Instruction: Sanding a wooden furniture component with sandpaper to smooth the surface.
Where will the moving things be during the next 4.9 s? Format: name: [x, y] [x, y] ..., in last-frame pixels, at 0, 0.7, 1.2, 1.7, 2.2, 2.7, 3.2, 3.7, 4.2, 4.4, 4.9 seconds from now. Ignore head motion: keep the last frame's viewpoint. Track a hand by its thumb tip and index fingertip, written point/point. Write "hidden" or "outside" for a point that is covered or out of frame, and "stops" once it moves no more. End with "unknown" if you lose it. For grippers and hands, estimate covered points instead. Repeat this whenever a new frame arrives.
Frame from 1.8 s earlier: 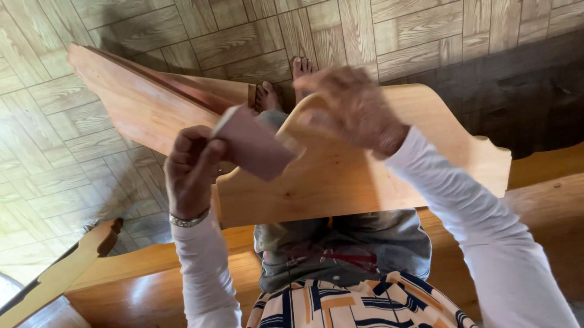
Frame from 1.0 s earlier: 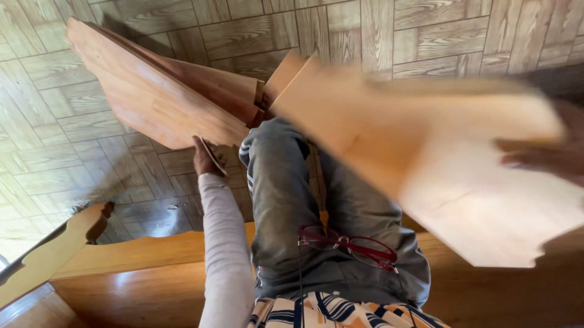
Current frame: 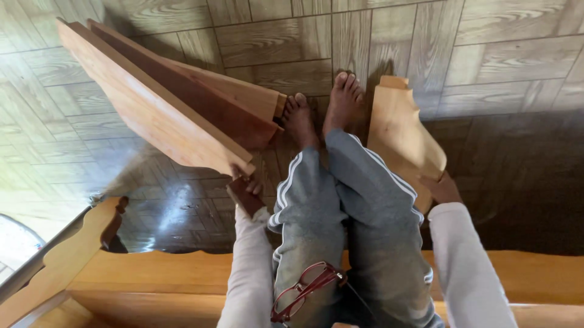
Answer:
reddish folded sandpaper: [245, 196] [213, 220] [219, 249] [234, 282] outside outside outside outside outside outside outside
pale carved wooden panel: [403, 141] [374, 125] [461, 308] stops
orange-brown carved wooden panel: [151, 109] [125, 112] [101, 175] [122, 208] [160, 263] outside [361, 326] outside outside outside outside
left hand: [227, 175]/[239, 174] [202, 181]/[215, 188] [202, 199]/[216, 197] [223, 234]/[234, 241] [214, 314]/[253, 298] outside outside outside outside outside outside
right hand: [416, 176]/[433, 168] [355, 91]/[363, 81] [169, 181]/[197, 149] [167, 191]/[182, 164] [227, 273]/[236, 223] outside/[352, 307] outside outside outside outside outside

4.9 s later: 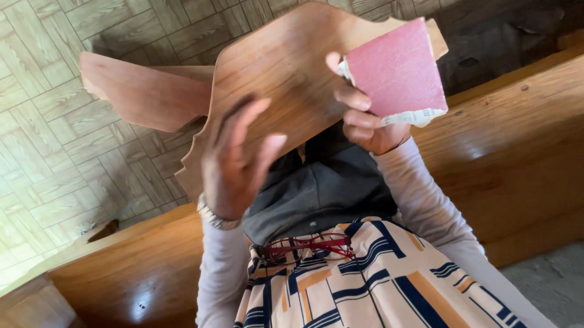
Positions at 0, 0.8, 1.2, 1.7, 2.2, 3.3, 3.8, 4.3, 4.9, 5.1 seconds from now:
reddish folded sandpaper: [397, 75] [363, 88] [454, 54] [255, 114] [413, 46] [281, 50] [228, 84] [229, 92] [231, 78] [259, 56]
orange-brown carved wooden panel: [301, 82] [301, 82] [291, 81] [314, 71] [300, 75] [268, 67] [283, 52] [288, 55] [290, 58] [294, 60]
left hand: [277, 136]/[262, 104] [335, 86]/[324, 67] [214, 138]/[192, 119] [201, 147]/[185, 135] [191, 141]/[192, 137] [194, 142]/[197, 132] [193, 140]/[197, 129] [194, 138]/[199, 129] [190, 142]/[196, 133] [188, 145]/[194, 136]
right hand: [374, 71]/[333, 59] [395, 99]/[365, 60] [436, 48]/[445, 26] [244, 138]/[235, 109] [394, 54]/[404, 31] [286, 64]/[273, 52] [227, 100]/[220, 75] [229, 112]/[216, 84] [246, 98]/[228, 72] [256, 87]/[241, 62]

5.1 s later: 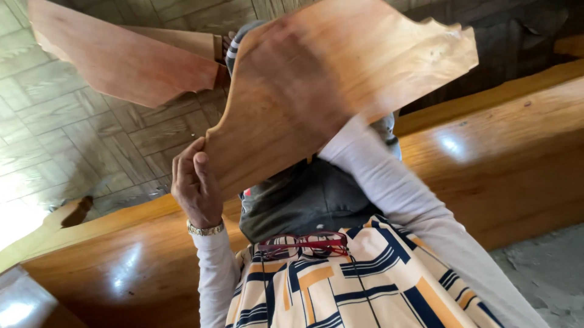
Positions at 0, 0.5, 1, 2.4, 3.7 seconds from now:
reddish folded sandpaper: [278, 53] [244, 97] [269, 77] [246, 126] [348, 61]
left hand: [198, 158]/[202, 143] [203, 159]/[204, 144] [204, 157]/[206, 142] [202, 159]/[203, 144] [295, 121]/[259, 88]
right hand: [271, 87]/[258, 58] [241, 118]/[229, 90] [271, 100]/[260, 71] [247, 146]/[235, 123] [340, 80]/[349, 48]

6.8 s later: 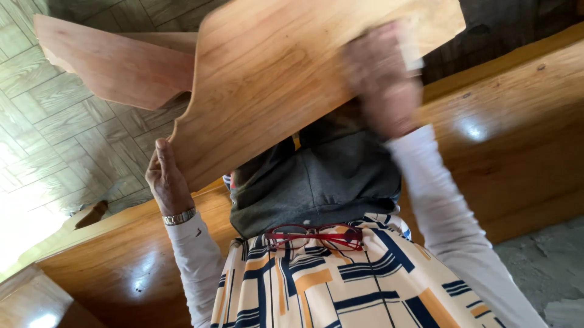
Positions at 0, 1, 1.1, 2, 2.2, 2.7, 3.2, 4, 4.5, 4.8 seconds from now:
reddish folded sandpaper: [381, 55] [427, 13] [448, 14] [350, 7] outside [393, 3] [251, 61] [198, 107] [246, 24] [286, 6]
orange-brown carved wooden panel: [297, 66] [296, 62] [301, 65] [296, 59] [295, 55] [296, 58] [301, 62] [303, 58] [306, 56] [305, 63]
left hand: [159, 141]/[180, 146] [161, 140]/[183, 141] [162, 138]/[184, 136] [163, 141]/[185, 144] [165, 140]/[186, 141] [165, 142]/[185, 139] [155, 144]/[181, 135] [151, 147]/[180, 132] [153, 146]/[187, 132] [152, 152]/[185, 136]
right hand: [384, 50]/[377, 30] [425, 29]/[423, 1] [421, 17]/outside [345, 16]/outside outside [382, 3]/outside [249, 84]/[235, 63] [186, 133]/[174, 107] [236, 50]/[225, 19] [268, 23]/[257, 3]

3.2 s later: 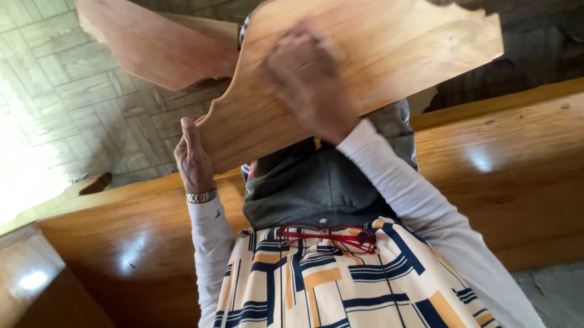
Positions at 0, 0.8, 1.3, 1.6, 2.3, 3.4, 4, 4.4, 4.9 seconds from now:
reddish folded sandpaper: [294, 56] [236, 92] [292, 22] [333, 11] [376, 43] [295, 94] [374, 58] [430, 48] [333, 98]
orange-brown carved wooden panel: [338, 66] [343, 62] [346, 61] [343, 67] [338, 67] [348, 62] [323, 51] [338, 48] [323, 70]
left hand: [184, 122]/[208, 118] [182, 124]/[209, 115] [184, 124]/[216, 116] [182, 129]/[213, 119] [180, 126]/[213, 116] [204, 128]/[224, 122] [188, 116]/[209, 118] [205, 90]/[227, 92] [208, 91]/[227, 88]
right hand: [287, 79]/[279, 56] [219, 115]/[213, 88] [278, 45]/[274, 14] [312, 24]/[306, 3] [367, 65]/[358, 38] [284, 113]/[281, 85] [364, 79]/[358, 51] [426, 65]/[416, 65] [325, 124]/[322, 100]

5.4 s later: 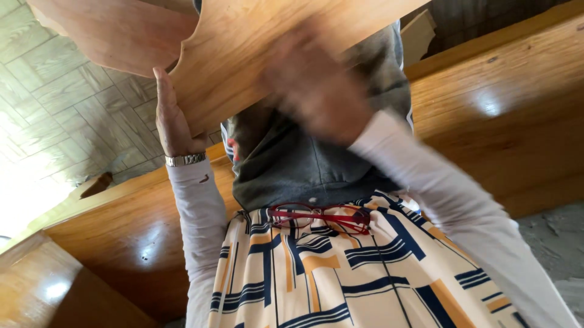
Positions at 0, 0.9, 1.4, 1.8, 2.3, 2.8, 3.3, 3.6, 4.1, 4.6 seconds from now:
reddish folded sandpaper: [294, 56] [319, 29] [308, 24] [265, 2] [226, 10] outside [197, 57] [197, 106] [202, 113] [196, 121]
orange-brown carved wooden panel: [287, 23] [290, 29] [302, 21] [306, 9] [307, 3] [300, 1] [290, 10] [290, 17] [300, 13] [310, 1]
left hand: [156, 68]/[182, 63] [160, 76]/[188, 67] [141, 79]/[177, 53] [134, 89]/[180, 62] [129, 92]/[180, 64] [134, 96]/[185, 72] [121, 118]/[177, 69] [125, 126]/[181, 80] [133, 130]/[186, 72] [136, 128]/[181, 73]
right hand: [299, 89]/[273, 62] [320, 57]/[312, 33] [306, 56]/[289, 30] [255, 33]/[241, 9] [219, 42]/[206, 13] [229, 6]/outside [197, 97]/[168, 69] [209, 143]/[173, 124] [213, 147]/[182, 130] [202, 161]/[171, 140]

